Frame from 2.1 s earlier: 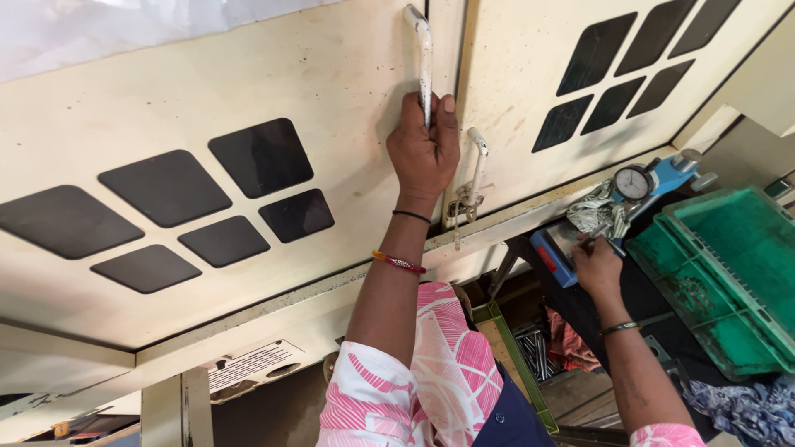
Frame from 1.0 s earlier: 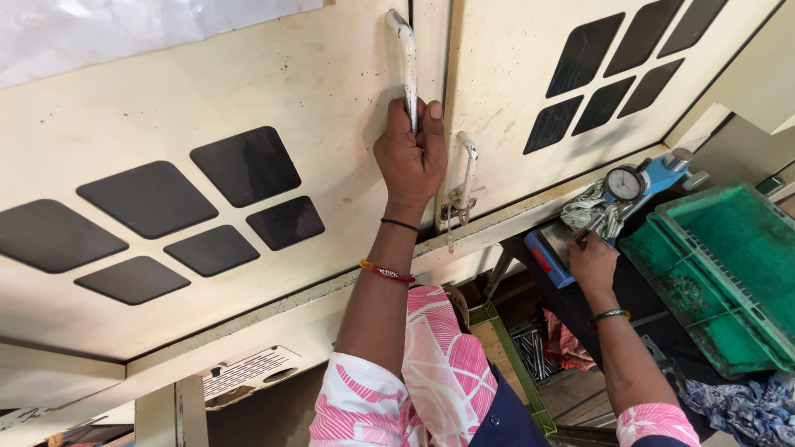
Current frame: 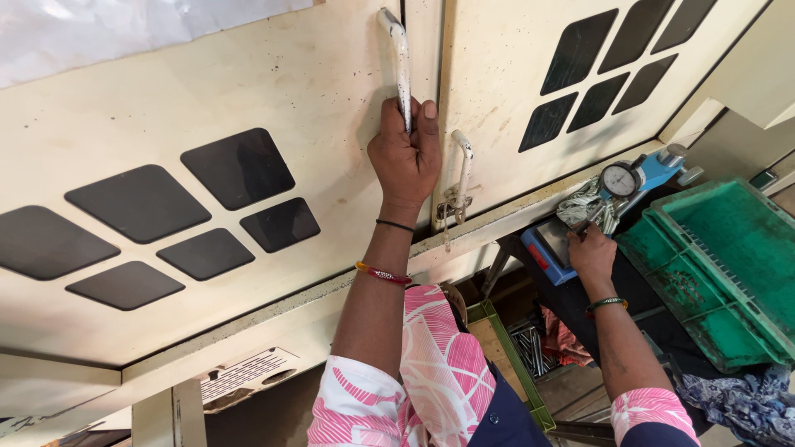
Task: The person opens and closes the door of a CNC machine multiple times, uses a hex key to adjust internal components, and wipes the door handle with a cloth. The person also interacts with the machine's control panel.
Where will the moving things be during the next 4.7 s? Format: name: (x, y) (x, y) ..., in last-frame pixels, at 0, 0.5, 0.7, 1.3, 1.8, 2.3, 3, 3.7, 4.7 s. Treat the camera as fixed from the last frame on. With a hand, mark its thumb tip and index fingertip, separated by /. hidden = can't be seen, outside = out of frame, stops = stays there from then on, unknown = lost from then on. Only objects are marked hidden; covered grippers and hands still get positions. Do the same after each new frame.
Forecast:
shiny metal pin: (584, 228) (586, 225) (586, 224) (589, 221) (549, 246) (523, 262) (468, 236) (448, 243) (380, 276)
small notched snap gauge: hidden hidden hidden hidden hidden (672, 372) hidden hidden (408, 279)
U-shaped flat snap gauge: hidden hidden hidden hidden hidden (649, 344) (645, 346) (646, 348) (436, 315)
left hand: (431, 103)/(418, 119) (430, 103)/(417, 119) (430, 103)/(418, 120) (430, 104)/(418, 119) (482, 175)/(419, 137) (524, 275)/(520, 262) (476, 237)/(476, 232) (457, 244)/(457, 235) (381, 295)/(366, 262)
right hand: (571, 234)/(579, 228) (571, 233)/(580, 229) (570, 233)/(581, 230) (569, 233)/(580, 231) (533, 257)/(540, 256) (517, 285)/(516, 267) (622, 341)/(663, 343) (623, 337)/(663, 351) (427, 244)/(424, 270)

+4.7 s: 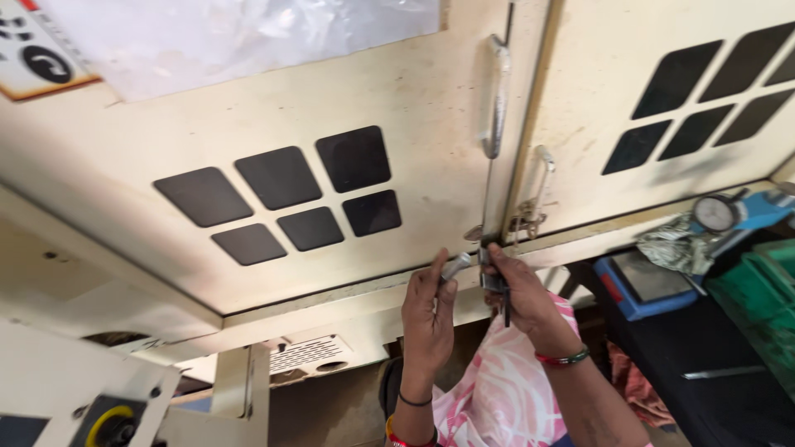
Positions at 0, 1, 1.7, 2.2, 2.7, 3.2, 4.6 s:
shiny metal pin: (456, 266) (470, 313) (457, 353) (465, 318) (470, 323) (463, 332) (401, 322)
small notched snap gauge: (488, 263) (464, 319) (462, 325) (469, 325) (467, 328) (458, 318) (441, 301)
U-shaped flat snap gauge: (506, 305) (492, 344) (491, 345) (495, 344) (498, 346) (494, 347) (468, 332)
left hand: (454, 283)/(444, 251) (455, 329)/(451, 313) (471, 352)/(453, 358) (457, 336)/(450, 320) (459, 337)/(455, 325) (476, 344)/(455, 344) (432, 307)/(420, 327)
right hand: (499, 249)/(493, 273) (469, 289)/(468, 316) (458, 303)/(471, 330) (470, 294)/(473, 317) (463, 301)/(469, 327) (459, 306)/(463, 333) (464, 294)/(450, 304)

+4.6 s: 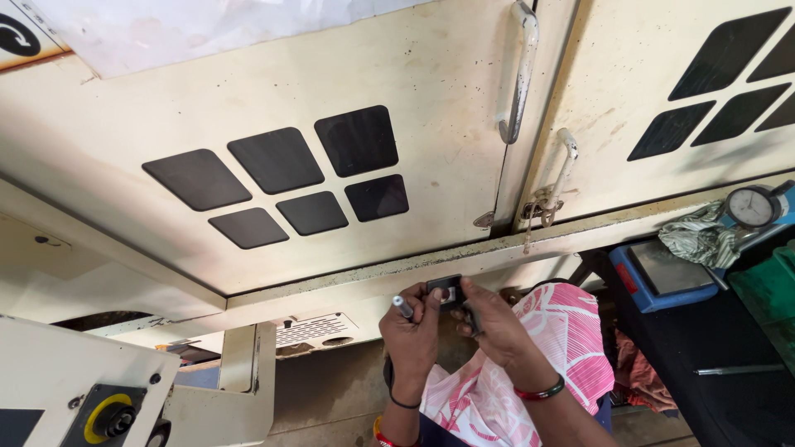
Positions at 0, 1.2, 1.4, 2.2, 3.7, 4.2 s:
shiny metal pin: (404, 308) (473, 289) (473, 289) (485, 311) (482, 306) (487, 312)
small notched snap gauge: (445, 293) (469, 290) (467, 290) (475, 316) (478, 312) (476, 318)
U-shaped flat snap gauge: (473, 323) (486, 322) (486, 322) (488, 331) (488, 335) (489, 340)
left hand: (436, 293)/(423, 314) (453, 311)/(452, 295) (452, 310)/(451, 296) (466, 330)/(459, 314) (471, 327)/(463, 306) (471, 330)/(465, 315)
right hand: (470, 280)/(455, 289) (483, 274)/(472, 288) (485, 277)/(472, 288) (478, 286)/(471, 310) (485, 277)/(476, 300) (479, 285)/(476, 308)

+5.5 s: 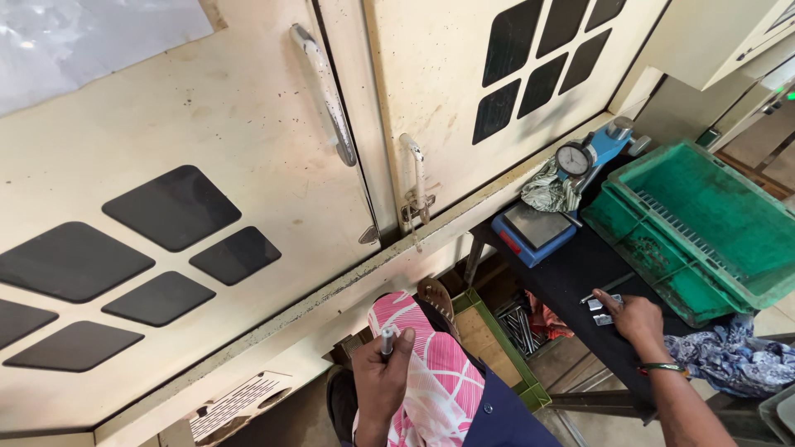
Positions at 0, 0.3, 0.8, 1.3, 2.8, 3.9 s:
shiny metal pin: (388, 343) (403, 313) (469, 271) (579, 232) (538, 219) (542, 212)
left hand: (408, 333)/(398, 364) (416, 316)/(414, 329) (436, 287)/(430, 263) (357, 111)/(354, 116) (357, 107)/(355, 128) (357, 109)/(356, 128)
right hand: (594, 291)/(613, 306) (534, 284)/(546, 273) (466, 279)/(451, 271) (559, 236)/(572, 224) (528, 227)/(537, 220) (534, 219)/(539, 211)

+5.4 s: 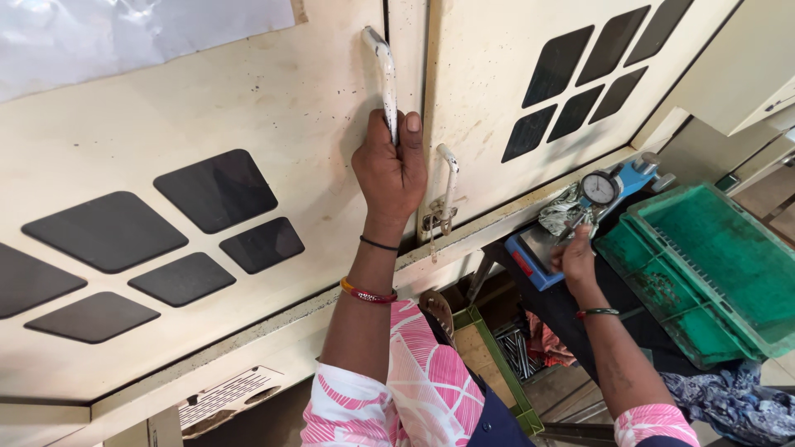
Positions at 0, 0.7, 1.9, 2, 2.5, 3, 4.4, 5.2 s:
shiny metal pin: (574, 227) (546, 265) (557, 242) (558, 241) (565, 233) (565, 232) (599, 233) (731, 275)
right hand: (582, 226)/(564, 228) (552, 255)/(542, 254) (545, 247)/(553, 240) (546, 246)/(554, 239) (551, 239)/(561, 235) (552, 237)/(560, 233) (584, 231)/(581, 231) (712, 280)/(741, 260)

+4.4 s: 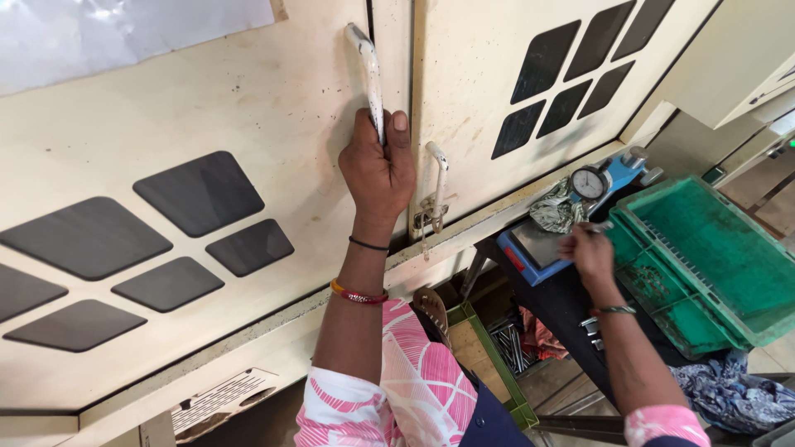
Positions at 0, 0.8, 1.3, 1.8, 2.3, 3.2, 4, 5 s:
shiny metal pin: (593, 228) (723, 267) hidden hidden hidden hidden hidden hidden
green-and-white striped cloth: (556, 210) (556, 210) (556, 210) (556, 210) (556, 210) (553, 205) (462, 299) (433, 301)
left hand: (399, 113)/(393, 132) (396, 116)/(389, 137) (394, 117)/(388, 137) (395, 114)/(387, 138) (394, 112)/(386, 137) (400, 112)/(391, 133) (466, 311)/(453, 288) (421, 332)/(453, 288)
right hand: (578, 228)/(574, 227) (704, 272)/(732, 252) (683, 288)/(694, 299) (694, 287)/(706, 295) (706, 287)/(722, 291) (545, 222)/(550, 206) (457, 296)/(453, 285) (433, 299)/(434, 270)

